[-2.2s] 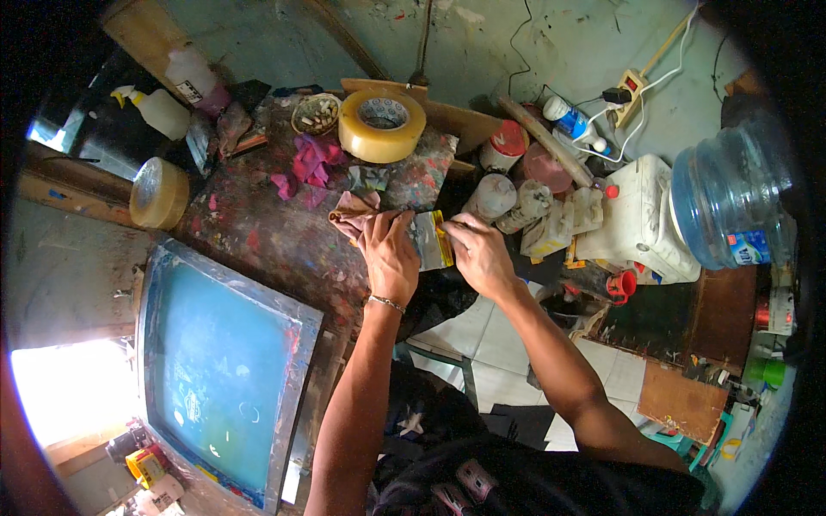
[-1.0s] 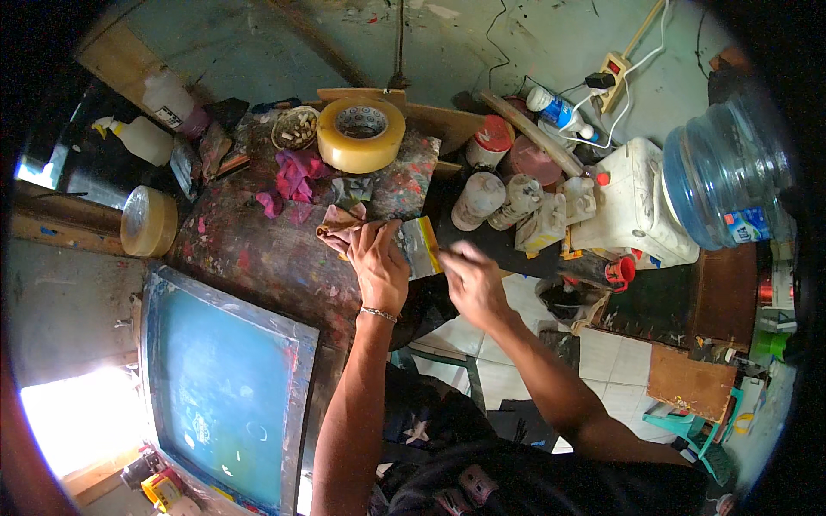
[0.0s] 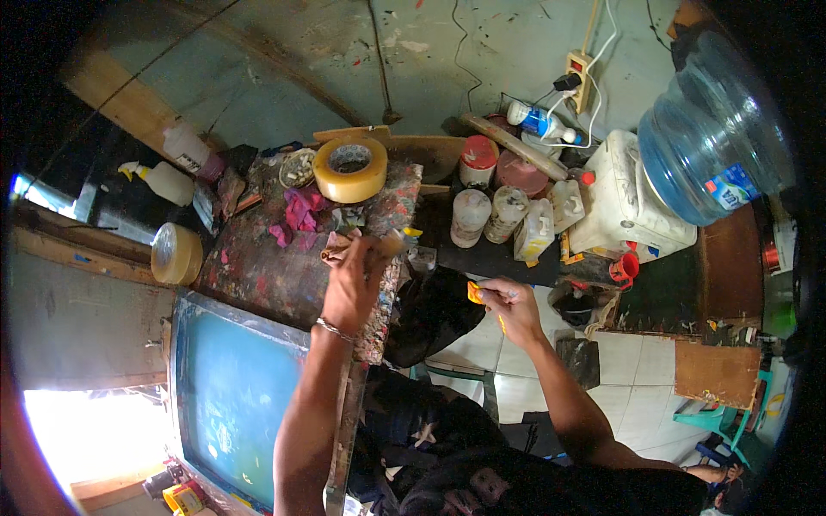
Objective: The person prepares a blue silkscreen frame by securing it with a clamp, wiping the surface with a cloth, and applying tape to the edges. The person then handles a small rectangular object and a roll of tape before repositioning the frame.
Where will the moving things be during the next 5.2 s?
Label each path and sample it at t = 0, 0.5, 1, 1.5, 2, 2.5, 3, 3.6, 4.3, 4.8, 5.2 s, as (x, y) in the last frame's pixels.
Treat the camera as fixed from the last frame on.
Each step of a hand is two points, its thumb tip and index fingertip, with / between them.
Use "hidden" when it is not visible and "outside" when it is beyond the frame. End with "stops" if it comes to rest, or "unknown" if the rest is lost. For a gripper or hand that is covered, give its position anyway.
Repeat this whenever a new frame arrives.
small squeegee with orange blade: (394, 244) (402, 252) stops
small orange-yellow cloth scrap: (475, 293) (421, 255) (412, 236) hidden hidden hidden hidden hidden hidden hidden hidden
left hand: (384, 259)/(373, 246) (373, 242)/(377, 234) (382, 247)/(382, 241) stops
right hand: (480, 294)/(475, 289) (430, 257)/(425, 251) (422, 244)/(415, 234) (435, 267)/(426, 255) (433, 266)/(430, 262) (428, 246)/(425, 244) (421, 236)/(421, 238) (437, 269)/(433, 267) (431, 253)/(428, 252) stops

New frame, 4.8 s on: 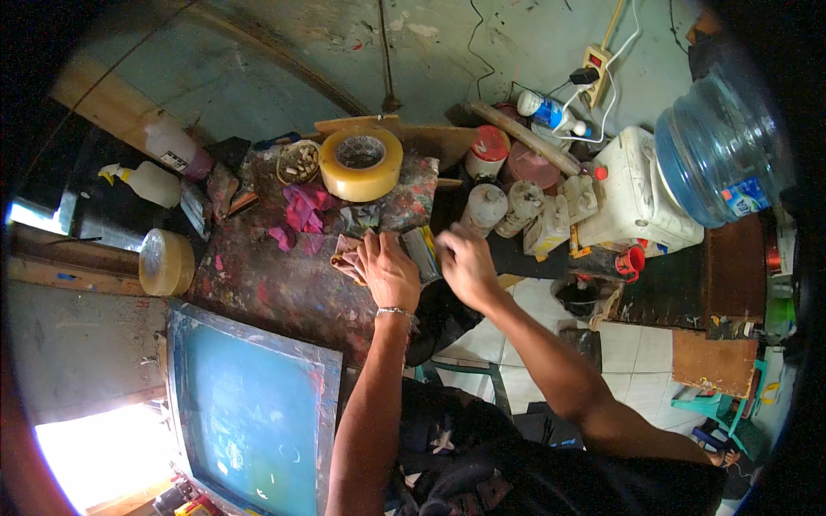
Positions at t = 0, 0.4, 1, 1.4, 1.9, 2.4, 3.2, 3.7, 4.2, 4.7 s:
magenta cloth: (306, 206) (306, 206) (306, 206) (306, 206) (306, 206) (306, 206) (295, 143) (458, 228) (456, 289) (442, 271)
small orange-yellow cloth scrap: hidden hidden hidden (472, 267) (437, 245) (273, 214) stops
left hand: (394, 245)/(390, 237) (396, 249)/(389, 236) (393, 244)/(391, 237) (389, 238)/(385, 227) (338, 356)/(328, 345) (352, 415)/(349, 408) (363, 404)/(364, 399) (421, 253)/(401, 222) (415, 255)/(397, 230) (415, 255)/(397, 230)
right hand: (445, 249)/(442, 249) (446, 255)/(442, 252) (438, 230)/(431, 226) (479, 272)/(476, 264) (442, 243)/(437, 241) (299, 194)/(291, 181) (294, 127)/(295, 127) (453, 211)/(443, 205) (456, 283)/(443, 266) (447, 258)/(434, 241)

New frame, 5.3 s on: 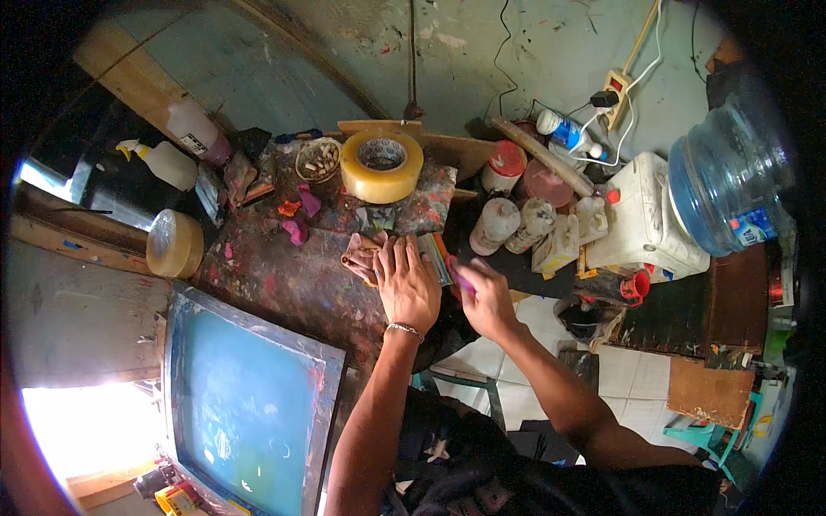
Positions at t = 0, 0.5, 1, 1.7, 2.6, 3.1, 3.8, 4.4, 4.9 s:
magenta cloth: (462, 280) (463, 333) (506, 323) (453, 261) (456, 289) (460, 310) (329, 296) (331, 310) (322, 292)
left hand: (424, 257)/(408, 234) (431, 257)/(406, 229) (421, 262)/(413, 243) (410, 250)/(413, 235) (417, 246)/(418, 235) (417, 244)/(415, 233) (335, 272)/(349, 251) (334, 293)/(331, 267) (318, 283)/(319, 257)
right hand: (456, 274)/(449, 256) (471, 331)/(464, 315) (510, 318)/(506, 307) (456, 272)/(445, 257) (460, 280)/(449, 259) (468, 302)/(464, 291) (380, 340)/(355, 313) (351, 245)/(341, 223) (317, 285)/(325, 222)

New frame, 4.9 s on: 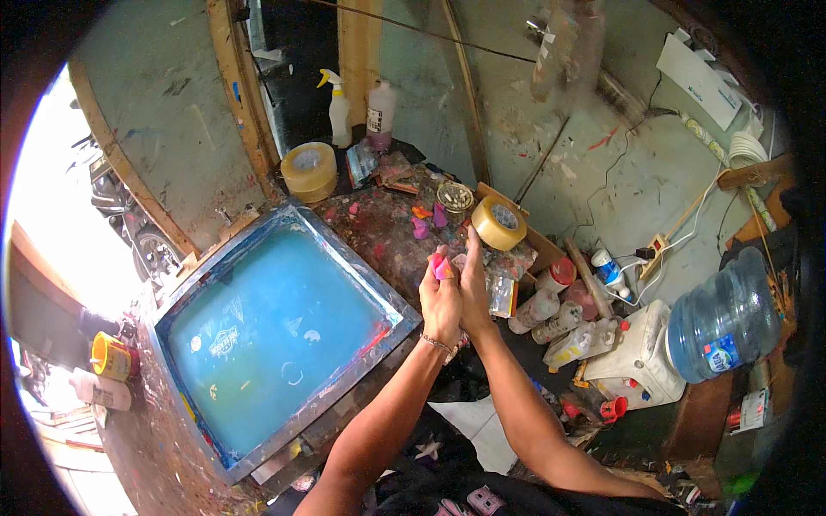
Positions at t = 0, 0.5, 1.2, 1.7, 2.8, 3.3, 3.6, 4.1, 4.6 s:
magenta cloth: (441, 267) (440, 272) (421, 266) (442, 286) (430, 268) (466, 269) (454, 276) (440, 292) (456, 259)
pale pink stained rag: (463, 268) (463, 268) (463, 268) (463, 268) (463, 268) (463, 268) (463, 268) (463, 268) (467, 284)
left hand: (446, 258)/(446, 248) (435, 255)/(438, 244) (404, 245)/(407, 234) (424, 259)/(452, 253) (431, 258)/(440, 251) (455, 260)/(468, 271) (450, 270)/(449, 252) (434, 282)/(448, 276) (374, 337)/(407, 332)
right hand: (443, 260)/(472, 228) (457, 249)/(463, 227) (459, 280)/(461, 251) (431, 250)/(431, 248) (451, 279)/(433, 259) (489, 245)/(459, 261) (459, 260)/(455, 255) (443, 309)/(430, 276) (464, 276)/(462, 253)

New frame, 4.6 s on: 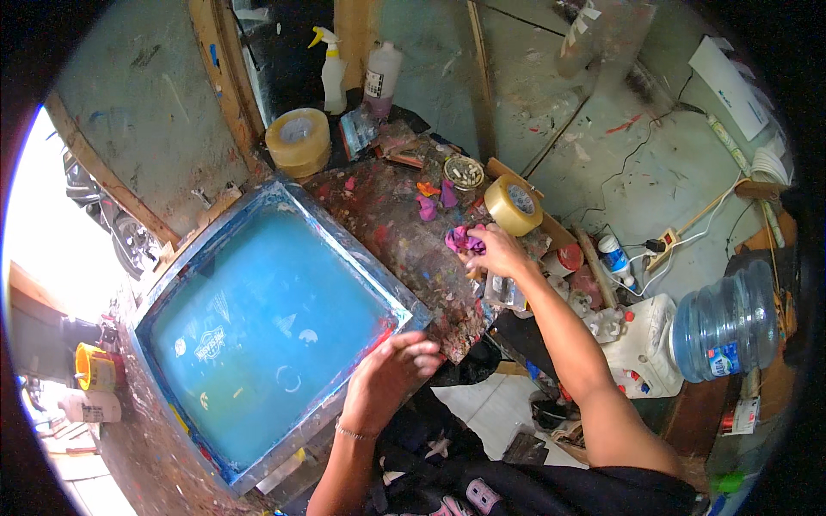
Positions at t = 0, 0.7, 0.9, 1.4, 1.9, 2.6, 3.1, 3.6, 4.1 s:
small squeegee with orange blade: (506, 292) (506, 292) (506, 292) (506, 292) (506, 292) (506, 292) (506, 292) (498, 285) (487, 284)
magenta cloth: (463, 241) (445, 168) (433, 173) (436, 185) (433, 189) (432, 125) (430, 135) stops
pale pink stained rag: (474, 268) (456, 172) hidden hidden hidden hidden hidden hidden hidden
left hand: (383, 345)/(420, 336) (322, 403)/(352, 394) (325, 402)/(356, 389) (328, 397)/(358, 385) (328, 396)/(357, 385) (298, 402)/(325, 388) (284, 409)/(301, 391) (323, 430)/(329, 410) (294, 460)/(284, 450)
right hand: (473, 260)/(470, 235) (463, 165)/(461, 150) (448, 174)/(438, 157) (442, 186)/(441, 180) (437, 192)/(440, 188) (432, 128)/(432, 121) (457, 130)/(443, 120) (501, 313)/(501, 259) (500, 271)/(480, 236)

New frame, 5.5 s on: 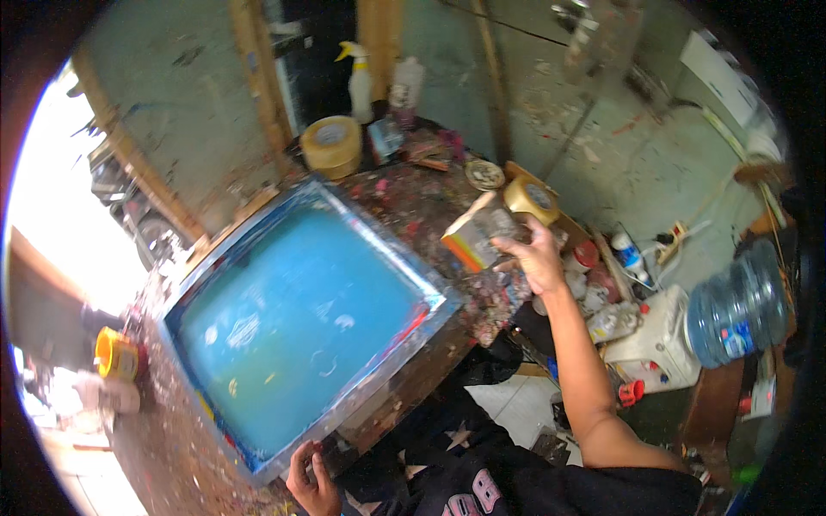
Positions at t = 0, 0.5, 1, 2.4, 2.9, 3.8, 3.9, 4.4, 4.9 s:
small squeegee with orange blade: (481, 233) (536, 257) stops
roll of yellowish packing tape: (532, 200) (532, 200) (532, 200) (532, 200) (532, 200) (532, 200) (530, 200) (523, 199) (503, 273)
left hand: (313, 453)/(312, 444) (340, 433)/(334, 421) (466, 386)/(433, 332) (237, 428)/(218, 400) (307, 487)/(280, 478) outside outside (367, 474)/(355, 444) (498, 291)/(478, 247)
right hand: (499, 239)/(504, 214) (545, 254)/(553, 247) (493, 322)/(441, 304) (501, 278)/(510, 243) (528, 203)/(537, 178) (280, 296)/(236, 240) (422, 201)/(421, 154) (520, 217)/(528, 200) (529, 313)/(522, 281)

